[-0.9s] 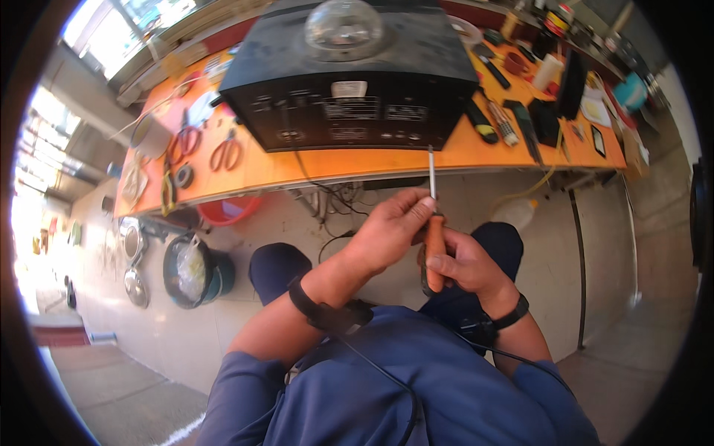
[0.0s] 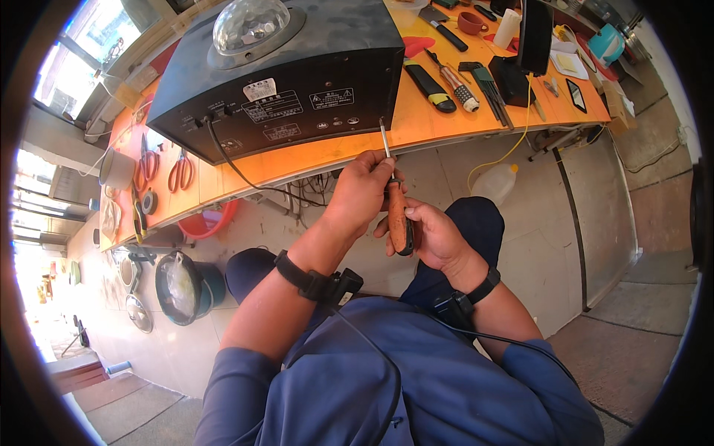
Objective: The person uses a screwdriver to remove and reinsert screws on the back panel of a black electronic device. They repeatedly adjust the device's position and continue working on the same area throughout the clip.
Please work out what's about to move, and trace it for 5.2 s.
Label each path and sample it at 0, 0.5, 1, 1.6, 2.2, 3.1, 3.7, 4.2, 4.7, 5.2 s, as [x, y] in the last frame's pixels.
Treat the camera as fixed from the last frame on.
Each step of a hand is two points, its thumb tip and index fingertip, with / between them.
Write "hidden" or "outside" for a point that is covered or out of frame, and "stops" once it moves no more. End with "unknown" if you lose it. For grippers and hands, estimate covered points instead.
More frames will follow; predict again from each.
orange-handled screwdriver: [395, 187] [398, 188] [397, 189] [398, 187] [399, 187] [398, 187] [387, 191] [380, 195] [370, 202] [354, 212]
black electronic device with clear dome: [273, 71] [273, 71] [273, 71] [273, 71] [273, 71] [273, 71] [273, 71] [284, 76] [296, 81] [306, 77]
left hand: [391, 159]/[398, 165] [396, 159]/[401, 164] [395, 161]/[398, 165] [394, 162]/[396, 167] [397, 161]/[388, 167] [395, 172]/[393, 178] [389, 214]/[395, 224] [382, 231]/[383, 228] [362, 230]/[369, 226] [343, 237]/[352, 233]
right hand: [409, 209]/[378, 206] [413, 208]/[383, 205] [415, 209]/[386, 208] [415, 208]/[385, 208] [418, 205]/[384, 211] [410, 197]/[386, 212] [434, 87]/[428, 92] outside outside outside

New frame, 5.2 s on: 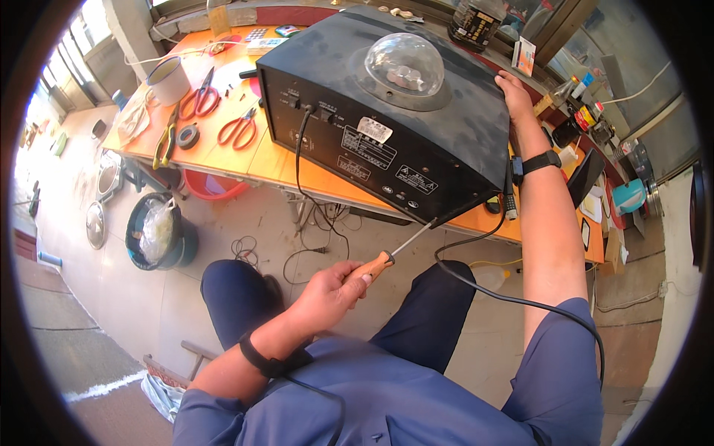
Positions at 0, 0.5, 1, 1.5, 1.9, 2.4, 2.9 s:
orange-handled screwdriver: [386, 259] [384, 252] [310, 254] [262, 95] [265, 57] [273, 197] [354, 231]
black electronic device with clear dome: [388, 117] [402, 116] [412, 119] [409, 120] [392, 103] [381, 106] [369, 98]
left hand: [370, 276]/[373, 275] [369, 266]/[369, 266] [309, 276]/[302, 258] [287, 112]/[276, 110] [287, 72]/[278, 77] [271, 234]/[256, 199] [332, 272]/[336, 239]
right hand: [495, 74]/[496, 69] [501, 77]/[501, 73] [507, 80]/[508, 76] [508, 81]/[509, 78] [506, 81]/[508, 81] [501, 78]/[509, 79] [493, 74]/[503, 73]

